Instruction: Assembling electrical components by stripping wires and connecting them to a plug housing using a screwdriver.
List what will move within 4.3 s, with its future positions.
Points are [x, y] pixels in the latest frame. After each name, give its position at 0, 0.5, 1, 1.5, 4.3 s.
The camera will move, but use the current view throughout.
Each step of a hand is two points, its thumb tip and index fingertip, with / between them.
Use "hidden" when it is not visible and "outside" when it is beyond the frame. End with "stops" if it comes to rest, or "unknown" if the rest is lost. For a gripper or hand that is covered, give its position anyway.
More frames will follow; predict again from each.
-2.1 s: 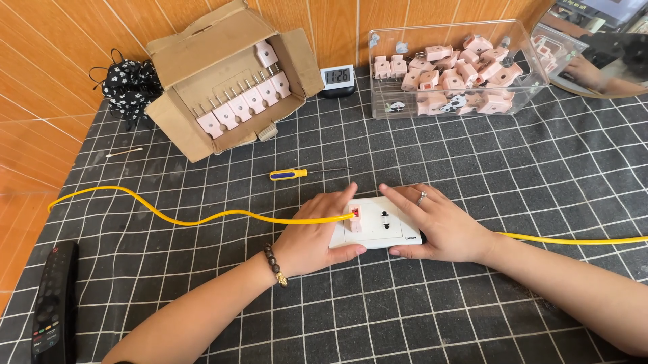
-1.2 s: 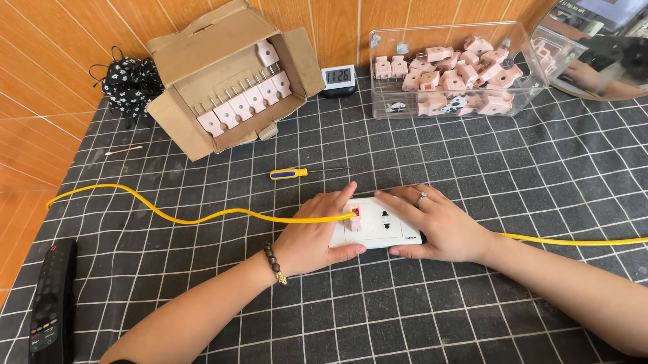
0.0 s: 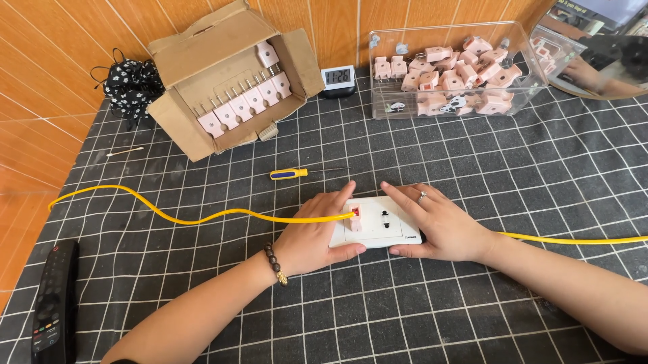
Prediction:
left hand: [360, 248]/[355, 186] [360, 248]/[354, 184] [361, 249]/[354, 187] [360, 249]/[354, 186] [270, 322]/[271, 303]

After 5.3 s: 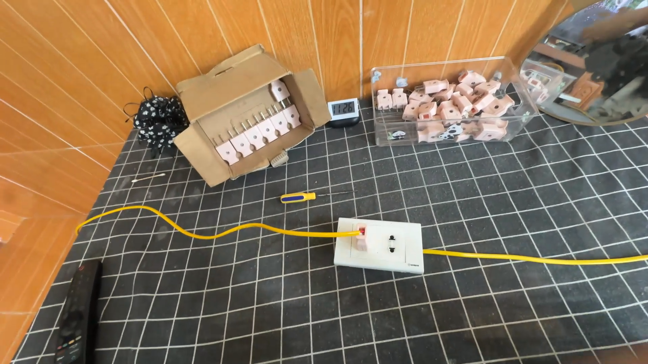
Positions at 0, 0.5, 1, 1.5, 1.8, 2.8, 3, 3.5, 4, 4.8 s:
pink plug with yellow cord: [361, 237] [361, 237] [361, 237] [360, 234] [400, 218] [391, 231] stops
left hand: [328, 341]/[333, 325] [329, 286]/[322, 250] [364, 275]/[354, 212] [366, 272]/[360, 222] [367, 269]/[359, 218] [366, 272]/[357, 219] [365, 270]/[354, 211] [363, 263]/[353, 207] [365, 271]/[355, 208] [364, 271]/[358, 217]

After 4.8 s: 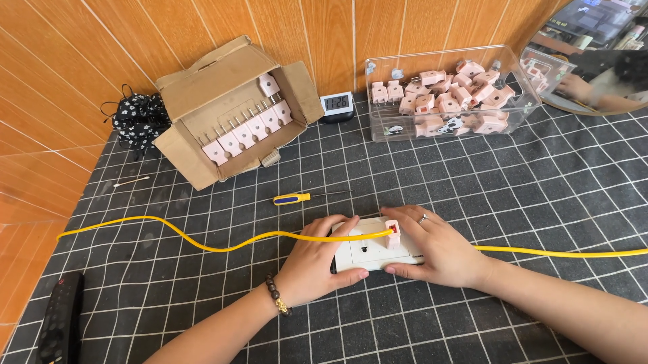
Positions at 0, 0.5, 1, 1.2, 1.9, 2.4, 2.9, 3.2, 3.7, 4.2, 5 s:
right hand: [387, 272]/[383, 214] [386, 272]/[381, 219] [386, 272]/[381, 219] [387, 272]/[386, 205] [386, 273]/[386, 206] [386, 273]/[388, 202] [387, 273]/[389, 199] [386, 271]/[381, 219] [386, 272]/[382, 219] [387, 272]/[381, 220] [387, 273]/[383, 211]

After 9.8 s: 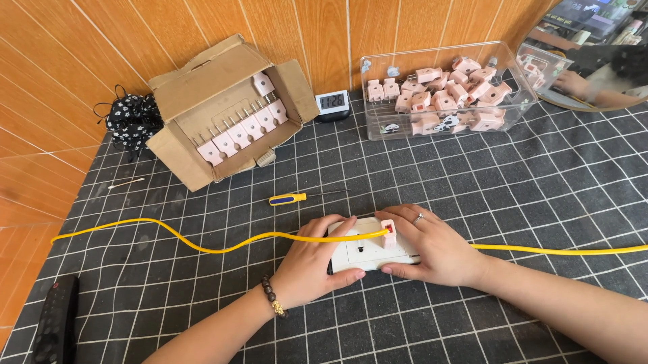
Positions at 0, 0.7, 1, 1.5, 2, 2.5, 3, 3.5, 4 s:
left hand: [362, 273]/[355, 219] [363, 274]/[347, 208] [362, 273]/[355, 219] [362, 273]/[354, 219] [362, 273]/[354, 219] [362, 274]/[354, 218] [362, 273]/[354, 217] [362, 274]/[352, 214] [362, 274]/[349, 212]

